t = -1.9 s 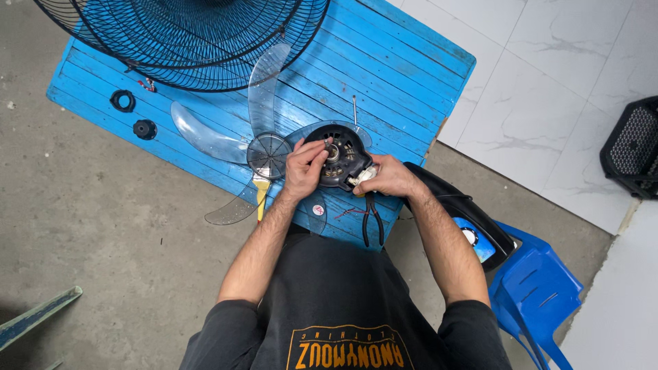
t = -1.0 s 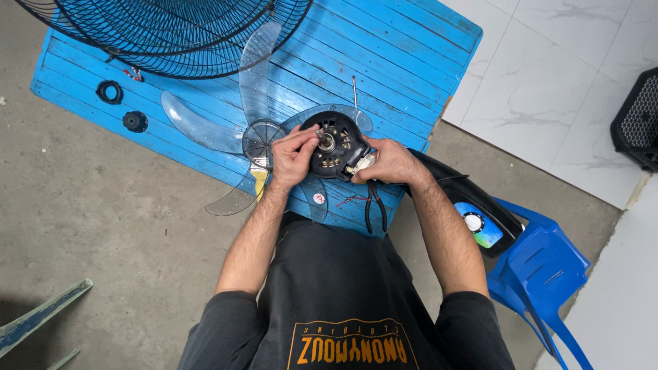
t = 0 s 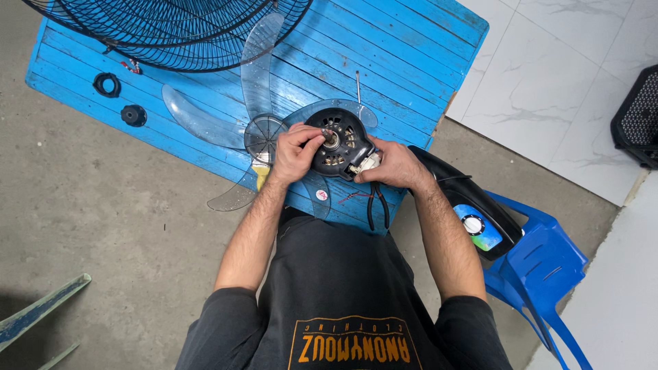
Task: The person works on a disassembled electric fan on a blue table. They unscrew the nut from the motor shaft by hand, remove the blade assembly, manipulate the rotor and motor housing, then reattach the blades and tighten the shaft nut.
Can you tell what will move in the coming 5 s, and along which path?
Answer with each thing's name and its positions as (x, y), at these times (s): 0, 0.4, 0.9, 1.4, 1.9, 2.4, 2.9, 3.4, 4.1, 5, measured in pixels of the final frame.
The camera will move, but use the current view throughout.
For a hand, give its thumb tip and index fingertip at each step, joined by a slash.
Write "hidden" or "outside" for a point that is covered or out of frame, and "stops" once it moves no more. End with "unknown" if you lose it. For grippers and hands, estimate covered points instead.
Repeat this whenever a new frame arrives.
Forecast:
left hand: (322, 137)/(323, 133) (322, 139)/(322, 137) (329, 144)/(323, 134) (322, 145)/(321, 136) (323, 149)/(323, 140) (327, 143)/(326, 134) (329, 140)/(329, 131) (329, 140)/(328, 131) (327, 137)/(326, 121) (341, 152)/(327, 137)
right hand: (359, 183)/(365, 137) (359, 184)/(375, 129) (355, 159)/(358, 123) (329, 150)/(328, 136) (330, 151)/(330, 143) (334, 145)/(334, 134) (337, 140)/(338, 138) (335, 140)/(332, 132) (338, 133)/(341, 131) (342, 132)/(345, 130)

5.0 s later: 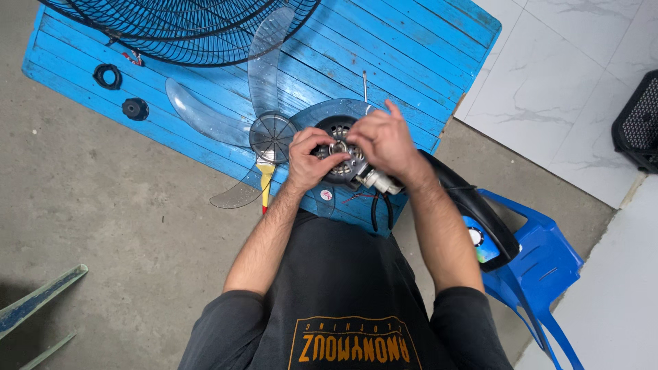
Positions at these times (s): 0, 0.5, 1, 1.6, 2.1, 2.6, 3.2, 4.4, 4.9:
left hand: (346, 158)/(332, 143) (338, 157)/(331, 146) (343, 160)/(334, 148) (338, 156)/(337, 145) (335, 155)/(336, 147) (336, 155)/(338, 147) (332, 156)/(327, 151) (334, 149)/(329, 144) (331, 154)/(329, 151)
right hand: (348, 139)/(351, 137) (344, 160)/(332, 138) (342, 152)/(346, 148) (362, 129)/(368, 129) (370, 158)/(384, 101) (348, 154)/(356, 148) (338, 168)/(341, 163) (339, 161)/(339, 137) (337, 155)/(340, 149)

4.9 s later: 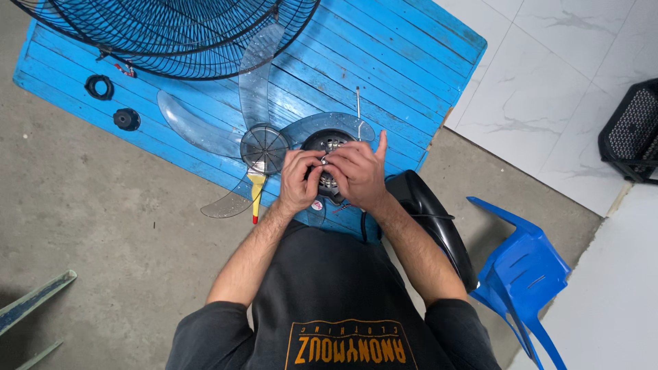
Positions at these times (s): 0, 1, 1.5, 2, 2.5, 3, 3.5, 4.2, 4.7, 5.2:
black fan motor with mounting bracket: (331, 161) (333, 163) (333, 168) (326, 176) (329, 177) (330, 165) (333, 161) (338, 158) (341, 151) (338, 149)
left hand: (321, 166)/(319, 163) (325, 168)/(322, 165) (328, 156)/(324, 137) (284, 123)/(269, 130) (331, 182)/(327, 175) (330, 169)/(328, 161) (327, 170)/(324, 157) (329, 168)/(328, 155) (327, 151)/(332, 145) (320, 110)/(307, 113)
right hand: (327, 168)/(330, 162) (333, 169)/(335, 162) (329, 182)/(338, 145) (341, 168)/(332, 134) (335, 178)/(320, 171) (343, 175)/(350, 171) (332, 181)/(336, 176) (325, 189)/(329, 176) (333, 166)/(343, 145) (338, 159)/(342, 147)

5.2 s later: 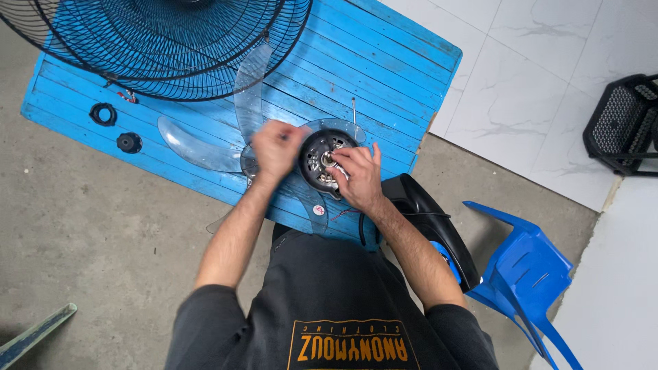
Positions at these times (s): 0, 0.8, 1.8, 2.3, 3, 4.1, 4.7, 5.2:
black fan motor with mounting bracket: (329, 161) (336, 162) (336, 158) (332, 159) (334, 162) (338, 151) (339, 154) (346, 150)
left hand: (309, 126)/(297, 130) (330, 164)/(329, 153) (323, 156)/(324, 150) (306, 134)/(304, 123) (333, 166)/(319, 146) (306, 178)/(299, 163) (311, 178)/(306, 170) (308, 171)/(304, 164)
right hand: (329, 170)/(333, 159) (340, 149)/(328, 145) (312, 195)/(317, 168) (335, 166)/(330, 141) (372, 219)/(379, 163) (388, 187)/(381, 167) (380, 201)/(376, 160) (310, 179)/(304, 175)

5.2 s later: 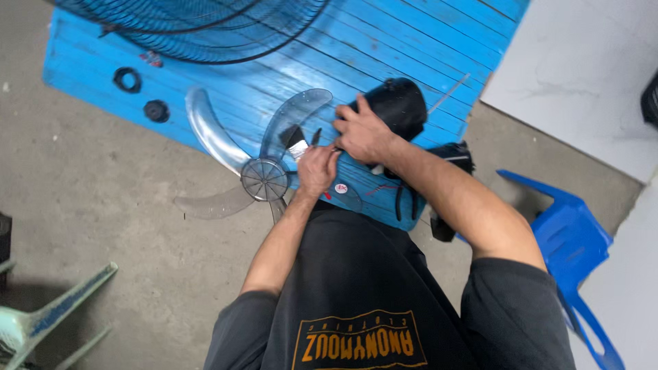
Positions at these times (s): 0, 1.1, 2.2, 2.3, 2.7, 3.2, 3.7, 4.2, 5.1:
black fan motor with mounting bracket: (388, 116) (396, 101) (393, 119) (391, 123) (388, 131) (389, 138) (395, 141) stops
clear plastic five-blade fan propeller: (264, 179) (168, 113) outside stops
small dark sandpaper strip: hidden hidden (347, 151) (346, 153) (349, 162) (350, 180) (348, 176) (356, 184) (359, 188)
left hand: (346, 140)/(342, 132) (352, 132)/(348, 125) (354, 147)/(357, 126) (355, 149)/(355, 128) (359, 157)/(357, 159) (362, 168)/(361, 173) (364, 183)/(364, 172) (360, 178)/(355, 180) (368, 178)/(366, 178)
right hand: (345, 148)/(339, 143) (193, 81)/(196, 65) (349, 168)/(341, 170) (353, 161)/(333, 166) (362, 143)/(358, 144) (369, 164)/(359, 170) (361, 151)/(356, 152) (375, 168)/(372, 172) (372, 161)/(373, 163)

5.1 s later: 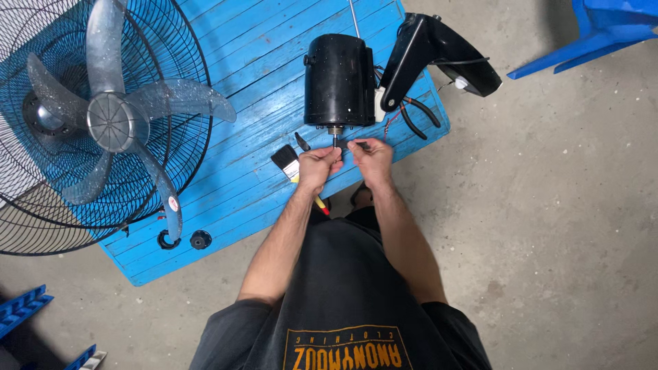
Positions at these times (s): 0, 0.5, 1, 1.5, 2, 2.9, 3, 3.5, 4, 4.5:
left hand: (350, 132)/(350, 133) (348, 132)/(352, 134) (348, 133)/(345, 129) (352, 131)/(351, 138) (347, 131)/(344, 140) (347, 128)/(344, 136) (347, 128)/(344, 138) (328, 124)/(343, 134) (344, 119)/(349, 124) (345, 122)/(350, 126)
right hand: (334, 119)/(339, 120) (322, 115)/(321, 116) (353, 112)/(362, 127) (320, 142)/(319, 147) (317, 161)/(329, 148) (312, 160)/(328, 147) (312, 160)/(328, 148) (325, 136)/(324, 145) (332, 132)/(319, 153) (331, 133)/(324, 155)

